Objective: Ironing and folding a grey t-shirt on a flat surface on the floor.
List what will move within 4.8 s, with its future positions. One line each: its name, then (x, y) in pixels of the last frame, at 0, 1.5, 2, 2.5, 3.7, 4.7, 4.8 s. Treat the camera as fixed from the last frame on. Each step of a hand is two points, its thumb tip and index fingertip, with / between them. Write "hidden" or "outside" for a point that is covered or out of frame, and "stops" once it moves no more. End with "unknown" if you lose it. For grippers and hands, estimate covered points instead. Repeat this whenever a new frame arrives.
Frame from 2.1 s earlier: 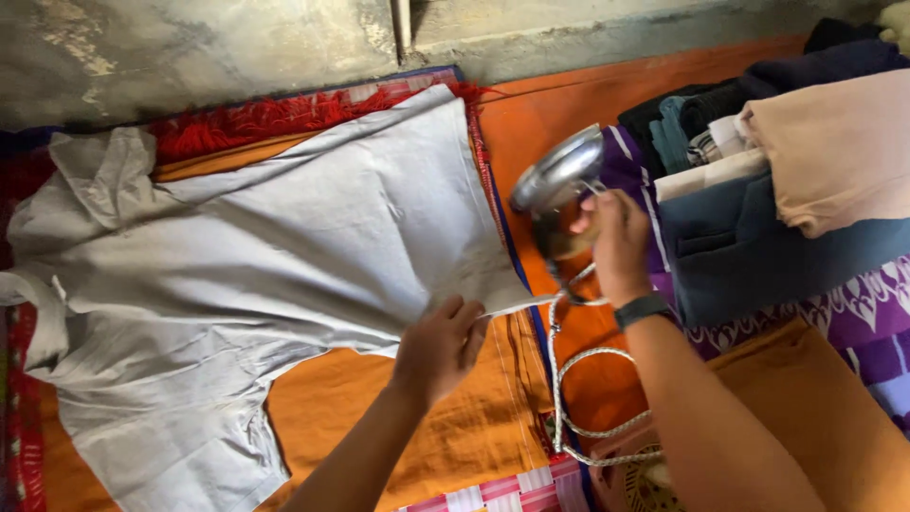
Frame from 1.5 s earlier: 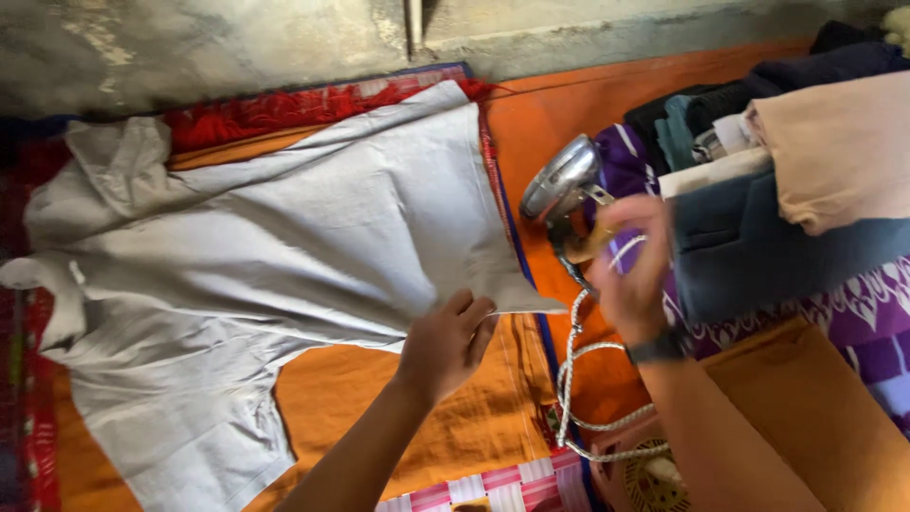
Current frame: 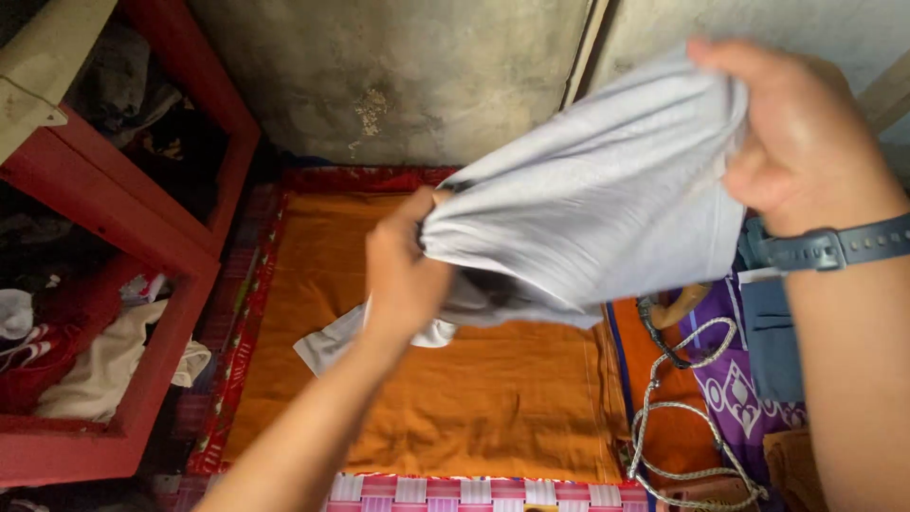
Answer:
light grey t-shirt with gramophone print: (555, 220) (471, 262) (377, 83) (438, 264) (429, 265) (424, 265) (418, 264)
left hand: (460, 224)/(460, 198) (221, 204)/(226, 173) unknown
right hand: (688, 61)/(679, 73) (704, 178)/(701, 158) (710, 174)/(702, 180) (615, 330)/(594, 318) (455, 377)/(453, 370) (391, 407)/(397, 400) (382, 399)/(388, 388)

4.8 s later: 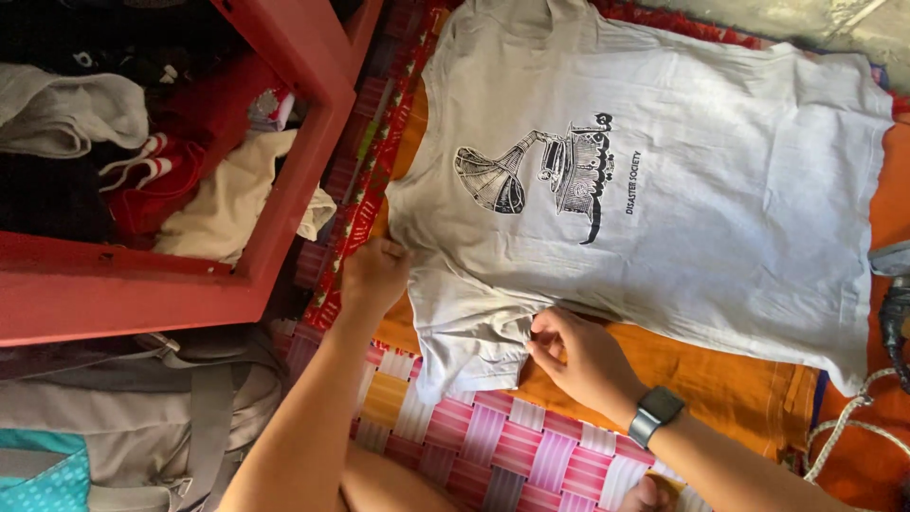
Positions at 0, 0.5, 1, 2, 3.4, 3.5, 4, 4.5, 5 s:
light grey t-shirt with gramophone print: (626, 185) (628, 187) (647, 189) (624, 189) stops
chrome clothes iron with wooden handle: (894, 282) (894, 282) (894, 282) (627, 291) (529, 268) (524, 265) (614, 284) (782, 308) (750, 236)
left hand: (405, 249)/(395, 259) (520, 336)/(522, 287) (514, 338)/(528, 319) (550, 372)/(567, 308) (405, 263)/(383, 256) (409, 267)/(396, 246) (472, 289)/(444, 232) (685, 313)/(702, 261) (733, 303)/(736, 228)
right hand: (530, 345)/(539, 334) (551, 318)/(548, 270) (877, 382)/(886, 375) (655, 284)/(695, 281) (456, 243)/(484, 236) (451, 241)/(481, 234) (593, 272)/(619, 264) (842, 267)/(852, 268) (849, 154)/(846, 201)

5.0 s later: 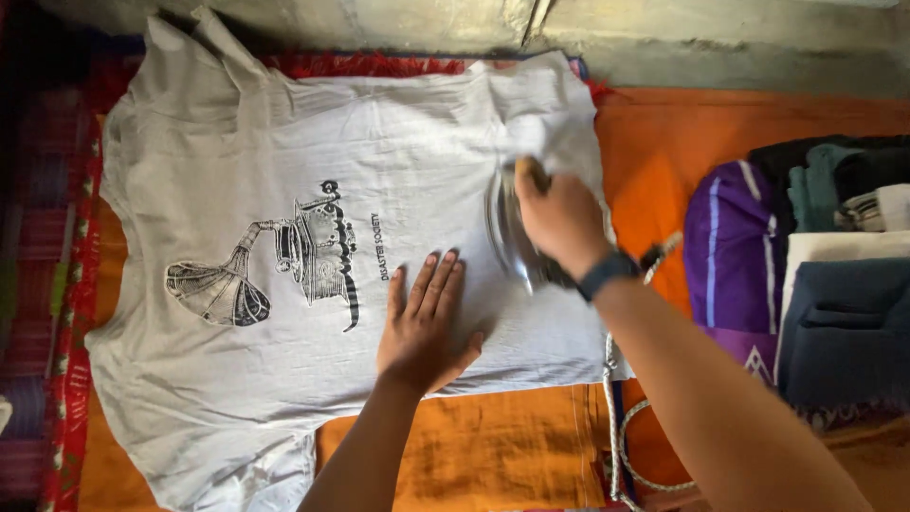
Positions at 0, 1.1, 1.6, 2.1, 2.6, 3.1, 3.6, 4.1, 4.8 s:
chrome clothes iron with wooden handle: (523, 228) (580, 331) (537, 312) (442, 217) (430, 206) (424, 231) (355, 398) (234, 436) (154, 423)
left hand: (478, 335)/(456, 262) (446, 375)/(444, 316) (379, 420)/(385, 375) (372, 417)/(378, 372) (368, 416)/(375, 370) (351, 414)/(352, 372) (277, 477)/(257, 435) outside outside
right hand: (519, 171)/(539, 209) (544, 330)/(562, 308) (500, 308)/(536, 304) (417, 163)/(448, 185) (404, 150)/(436, 167) (388, 192)/(424, 201) (297, 439)/(339, 397) (135, 484)/(196, 440) (16, 453)/(87, 416)

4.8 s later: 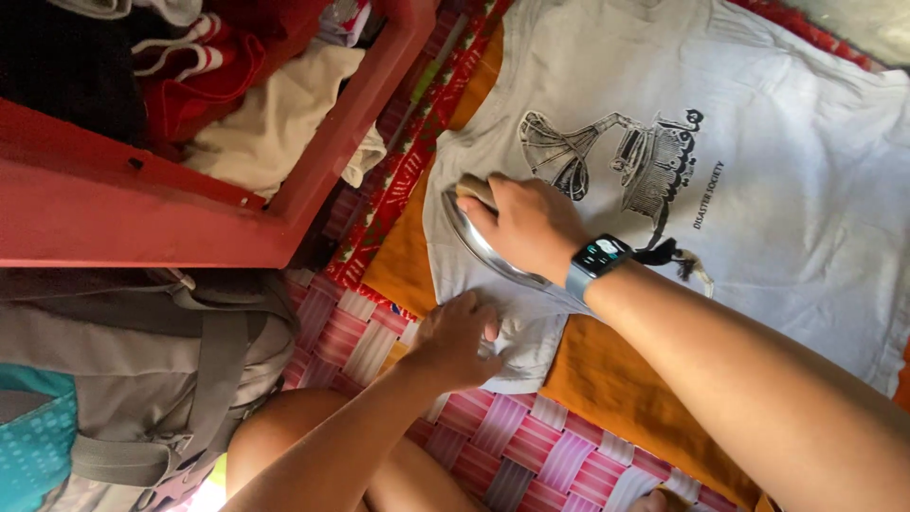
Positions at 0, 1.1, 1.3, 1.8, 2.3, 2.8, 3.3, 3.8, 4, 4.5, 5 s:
light grey t-shirt with gramophone print: (675, 185) (675, 185) (675, 185) (675, 185) (675, 185) (675, 185) (697, 211) (778, 243) (713, 244) (672, 206) (667, 216)
chrome clothes iron with wooden handle: (505, 239) (847, 364) (848, 356) outside outside outside stops
left hand: (496, 361)/(488, 335) (845, 400)/(888, 335) (854, 396)/(898, 334) (864, 386)/(904, 331) (867, 388)/outside (809, 409)/(863, 374) (563, 310)/(585, 296) (386, 324)/(433, 276) (358, 385)/(389, 349) (429, 187)/(421, 203) (430, 188)/(415, 186)
right hand: (465, 200)/(497, 204) outside outside outside outside outside outside outside outside outside (869, 395)/(870, 388)

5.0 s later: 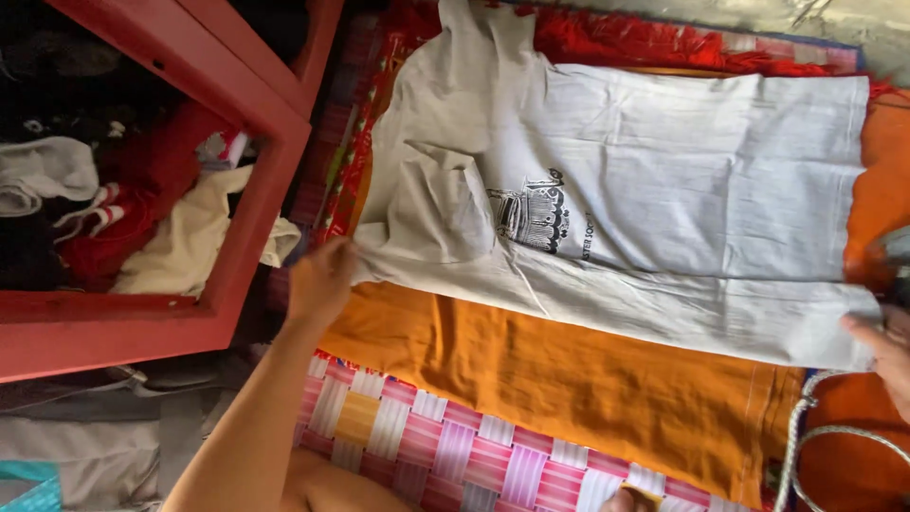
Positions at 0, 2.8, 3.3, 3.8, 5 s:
light grey t-shirt with gramophone print: (590, 213) (595, 205) (580, 211) (586, 213) (571, 158)
left hand: (354, 250)/(349, 251) (342, 265)/(344, 263) (364, 284)/(353, 278) (350, 286)/(343, 279) (426, 167)/(412, 132)

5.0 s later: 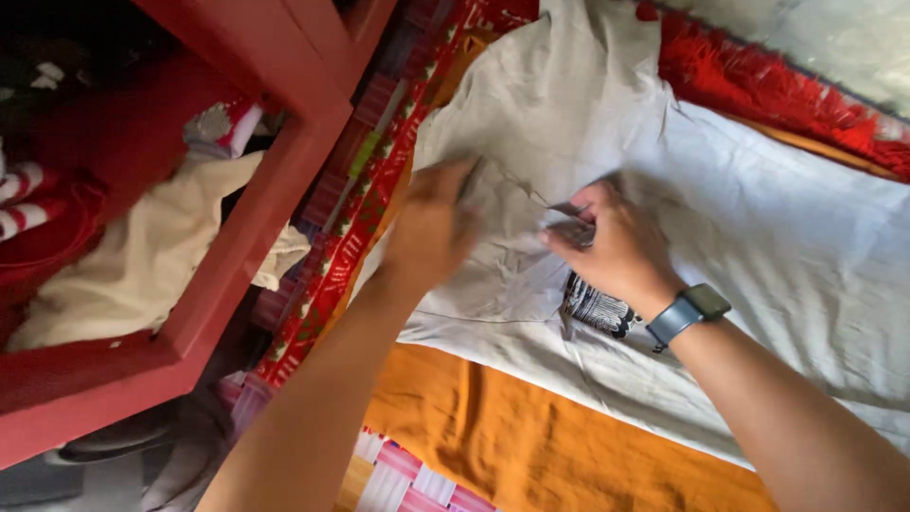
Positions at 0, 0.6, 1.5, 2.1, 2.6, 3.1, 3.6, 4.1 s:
light grey t-shirt with gramophone print: (668, 242) (668, 291) (677, 313) (668, 298) (652, 334) (656, 354) (663, 349) (701, 344)
left hand: (473, 213)/(464, 164) (419, 343)/(423, 320) (548, 130)/(536, 81) (586, 38)/(565, 38) (452, 293)/(458, 268) (430, 324)/(456, 314) (437, 328)/(463, 305) (497, 230)/(466, 194)
right hand: (550, 227)/(582, 202) (504, 381)/(513, 350) outside outside outside outside (523, 411)/(533, 343) (613, 273)/(625, 259)

